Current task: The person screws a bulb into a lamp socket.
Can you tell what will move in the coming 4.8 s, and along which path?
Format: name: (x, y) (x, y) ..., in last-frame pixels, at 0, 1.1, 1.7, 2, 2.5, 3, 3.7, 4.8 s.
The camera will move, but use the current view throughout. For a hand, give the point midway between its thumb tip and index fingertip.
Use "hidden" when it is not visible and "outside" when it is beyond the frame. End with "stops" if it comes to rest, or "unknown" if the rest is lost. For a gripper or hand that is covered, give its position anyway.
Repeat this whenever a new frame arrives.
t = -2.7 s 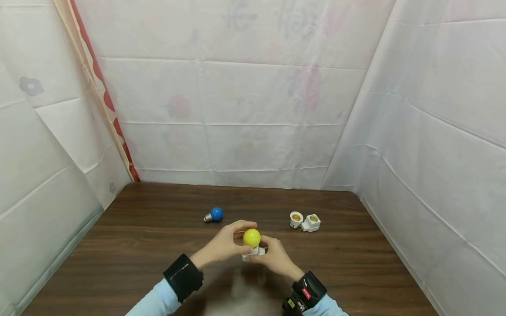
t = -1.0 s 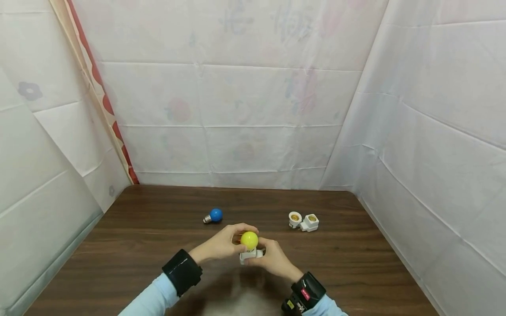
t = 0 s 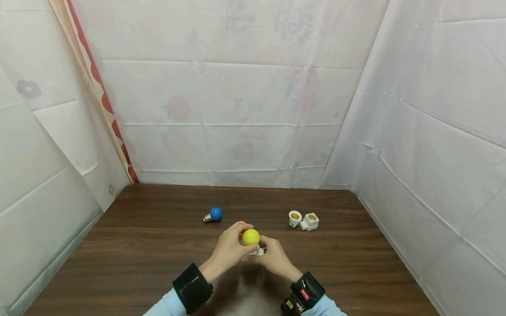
yellow light bulb: (251, 237) (245, 241) (246, 239) (248, 239) (247, 240) (247, 244) (247, 241) (248, 247)
white square lamp socket: (254, 253) (247, 257) (248, 256) (249, 256) (248, 256) (248, 260) (249, 257) (250, 262)
left hand: (249, 238) (245, 242) (245, 239) (247, 240) (246, 241) (246, 245) (246, 240) (247, 249)

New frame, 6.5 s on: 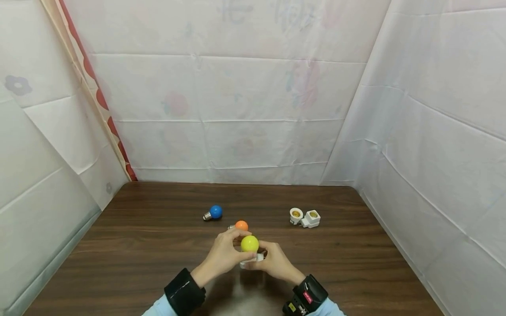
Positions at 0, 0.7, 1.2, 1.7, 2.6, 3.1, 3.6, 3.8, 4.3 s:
yellow light bulb: (250, 244) (247, 252) (249, 245) (250, 247) (247, 253) (249, 253) (252, 247) (256, 246) (279, 236)
white square lamp socket: (253, 260) (249, 267) (253, 261) (255, 261) (248, 268) (250, 268) (253, 262) (256, 259) (276, 247)
left hand: (248, 248) (244, 254) (246, 247) (248, 249) (245, 256) (247, 255) (248, 249) (244, 250) (236, 255)
right hand: (238, 260) (237, 268) (237, 260) (238, 260) (236, 269) (237, 268) (238, 260) (241, 257) (266, 246)

